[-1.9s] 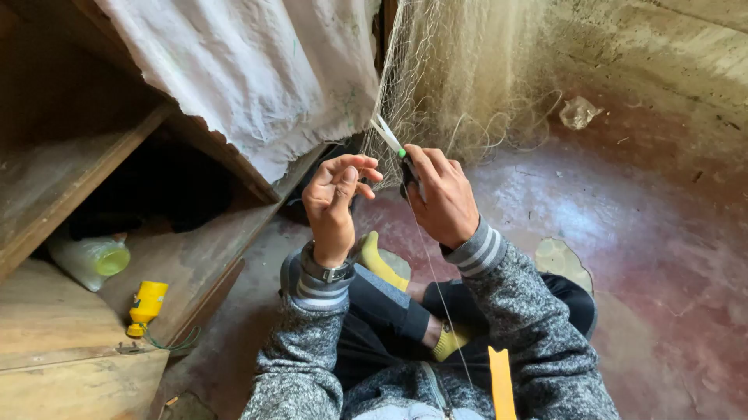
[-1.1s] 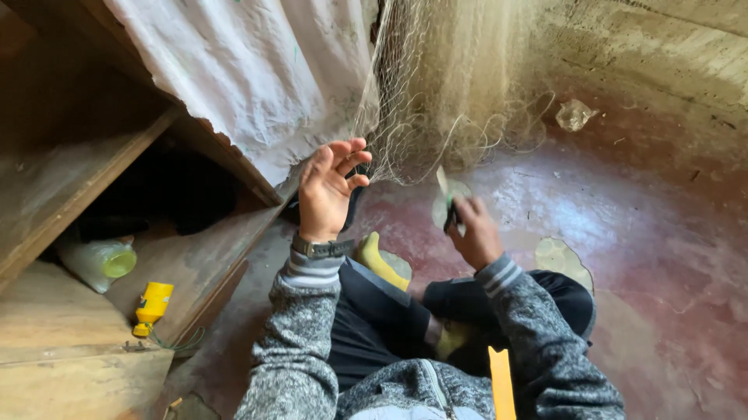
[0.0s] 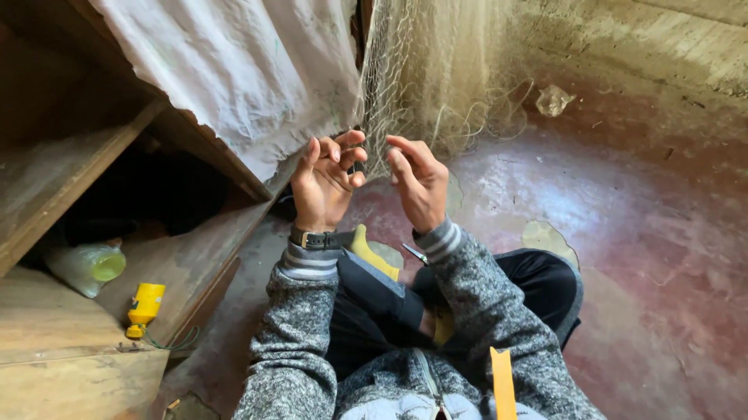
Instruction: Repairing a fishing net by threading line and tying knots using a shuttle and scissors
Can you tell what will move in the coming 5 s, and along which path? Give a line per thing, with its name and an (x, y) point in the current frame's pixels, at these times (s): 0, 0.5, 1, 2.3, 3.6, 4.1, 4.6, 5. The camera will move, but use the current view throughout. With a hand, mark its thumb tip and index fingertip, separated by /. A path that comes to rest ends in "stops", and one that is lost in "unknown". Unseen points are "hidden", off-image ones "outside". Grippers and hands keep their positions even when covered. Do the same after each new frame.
black-handled scissors: (417, 255) (417, 255) (417, 255) (417, 255) (412, 249) (410, 228) (414, 229) (418, 231)
white fishing net: (432, 76) (432, 75) (434, 74) (455, 83) (445, 91) (430, 99) (434, 95) (419, 87)
left hand: (314, 138)/(334, 161) (322, 133)/(345, 143) (358, 131)/(356, 125) (407, 154)/(397, 162) (389, 131)/(377, 134) (369, 139)/(359, 142) (375, 143)/(362, 149) (365, 143)/(351, 150)
right hand: (392, 153)/(389, 138) (399, 151)/(399, 155) (406, 151)/(406, 158) (437, 159)/(436, 164) (414, 257)/(422, 248) (404, 232)/(414, 228) (379, 281)/(369, 272) (417, 241)/(415, 218)

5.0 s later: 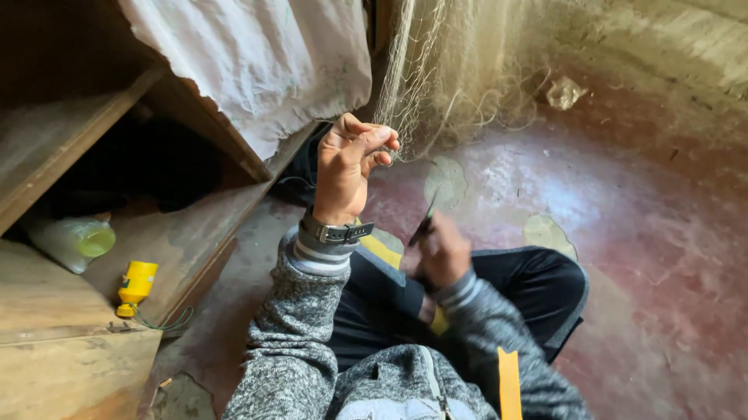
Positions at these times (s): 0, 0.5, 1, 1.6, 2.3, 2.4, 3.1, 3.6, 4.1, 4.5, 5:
black-handled scissors: (425, 222) (429, 160) (411, 166) (447, 121) (454, 126) (451, 129) (473, 126) (461, 129) (460, 132) stops
white fishing net: (450, 70) (453, 65) (439, 62) (454, 62) (468, 66) (469, 65) (482, 64) (484, 65) (486, 67) stops
left hand: (385, 129)/(370, 136) (373, 118)/(373, 135) (333, 105)/(338, 121) (347, 107)/(358, 122) (364, 127)/(381, 131) (365, 128)/(383, 131) (369, 131)/(384, 128) (369, 133)/(387, 132) (371, 138)/(389, 134) stops
right hand: (426, 233)/(425, 209) (424, 178)/(435, 148) (404, 194)/(414, 158) (464, 129)/(453, 106) (476, 132)/(459, 112) (471, 135)/(457, 113) (498, 131)/(480, 111) (489, 138)/(467, 113) (493, 139)/(467, 116) (496, 141)/(467, 120) (489, 144)/(468, 123)

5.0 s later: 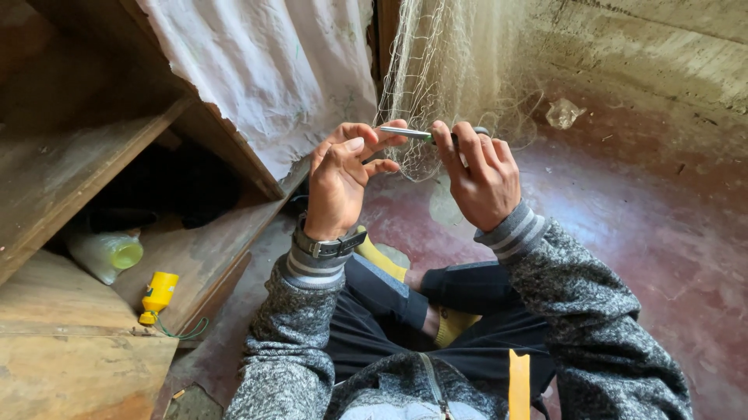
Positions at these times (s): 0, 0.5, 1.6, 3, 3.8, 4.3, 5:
black-handled scissors: (430, 136) (465, 192) (428, 242) stops
white fishing net: (451, 76) (453, 80) (481, 55) (449, 59) (457, 70) (457, 75) (458, 81)
left hand: (358, 141)/(374, 140) (352, 133)/(363, 132) (406, 115)/(414, 116) (381, 110)/(381, 112) (392, 114)/(392, 120) (401, 128)/(399, 123) (403, 135)/(405, 130)
right hand: (460, 145)/(440, 127) (464, 215)/(471, 192) (462, 116)/(459, 113) (485, 134)/(480, 133) (488, 134)/(483, 132) (488, 138)/(484, 136) (497, 139)/(492, 137)

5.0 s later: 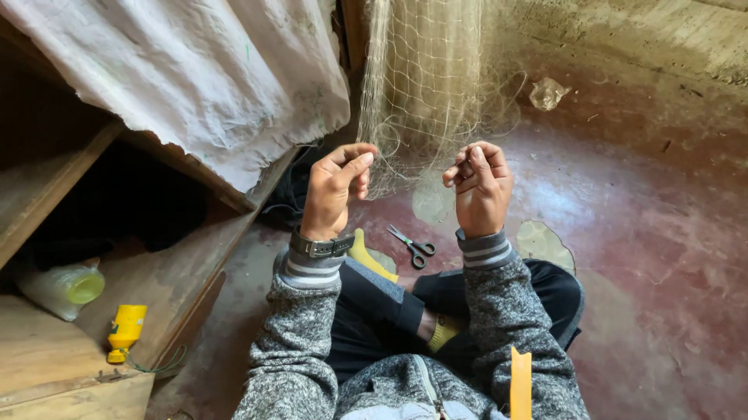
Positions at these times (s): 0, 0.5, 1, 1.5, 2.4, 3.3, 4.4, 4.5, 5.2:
black-handled scissors: (411, 246) (411, 246) (411, 246) (411, 246) (411, 246) (402, 235) (383, 238) stops
left hand: (372, 155)/(373, 148) (364, 148)/(352, 151) (373, 151)/(352, 155) (355, 160)/(341, 158) (348, 146)/(346, 139) (354, 158)/(357, 146) stops
right hand: (478, 150)/(473, 147) (471, 152)/(466, 150) (468, 153)/(463, 151) (465, 155)/(459, 153) (463, 159)/(457, 158) (410, 245)/(415, 240) (393, 275)/(375, 241) (392, 272)/(376, 238) (385, 274)/(374, 238)

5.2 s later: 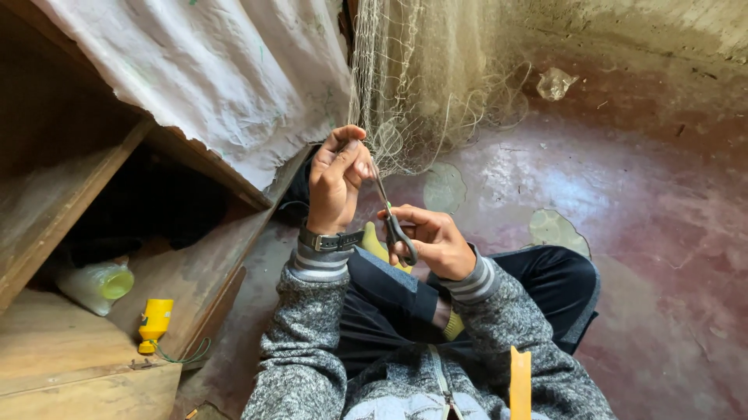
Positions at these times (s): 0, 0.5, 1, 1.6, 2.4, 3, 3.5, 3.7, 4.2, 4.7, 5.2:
black-handled scissors: (389, 212) (389, 212) (383, 207) (378, 197) (378, 194) (422, 197) (442, 214) (440, 220) (440, 220) hidden hidden
white fishing net: (424, 79) (427, 77) (427, 76) (427, 73) (428, 72) (421, 72) (418, 70) (410, 68) (404, 70) (401, 67) (407, 69)
orange netting shuttle: (520, 384) (520, 384) (520, 384) (520, 384) (520, 384) (520, 384) (520, 384) (520, 384) (451, 160) (417, 145) (405, 161)
left hand: (356, 144)/(361, 132) (358, 142)/(363, 131) (357, 145)/(361, 131) (356, 143)/(361, 132) (356, 145)/(360, 133) (345, 143)/(351, 130) (340, 139)/(346, 129) (334, 138)/(338, 126) (342, 136)/(344, 132) (334, 134)/(334, 127) (346, 146)/(347, 134)
right hand: (391, 248)/(380, 215) (395, 249)/(381, 218) (385, 244)/(378, 207) (382, 226)/(381, 192) (381, 222)/(380, 192) (419, 225)/(422, 191) (441, 231)/(436, 230) (464, 214)/(477, 166) (415, 153)/(410, 146) (381, 132)/(377, 132) (370, 151)/(366, 149)

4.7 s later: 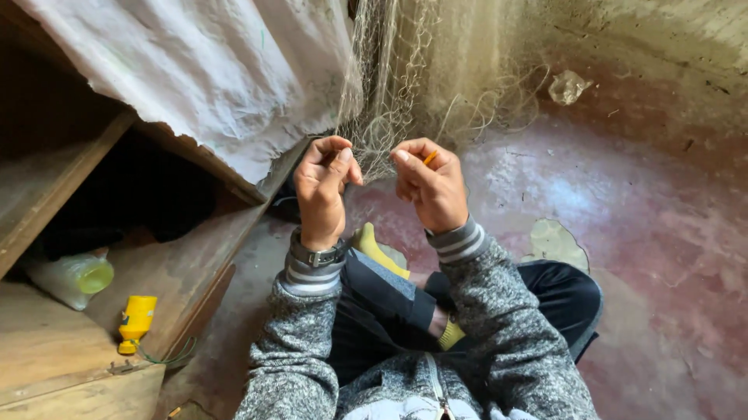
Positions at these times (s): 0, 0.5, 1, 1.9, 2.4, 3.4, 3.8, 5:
white fishing net: (430, 82) (437, 84) (435, 94) (444, 102) (457, 101) (457, 110) (457, 109) (440, 123)
orange netting shuttle: (430, 157) (416, 174) (434, 168) (448, 173) (466, 178) (480, 195) (459, 151) (596, 149)
left hand: (347, 152)/(347, 143) (359, 166)/(361, 152) (359, 170)/(350, 149) (373, 170)/(352, 146) (380, 170)/(362, 146) (373, 182)/(366, 151) (374, 198)/(389, 190) (333, 183)/(347, 193)
right hand: (400, 153)/(395, 151) (386, 172)/(380, 168) (406, 164)/(403, 161) (424, 179)/(421, 180) (447, 184)/(446, 185) (466, 189)/(477, 165) (454, 144)/(448, 144) (565, 169)/(559, 176)

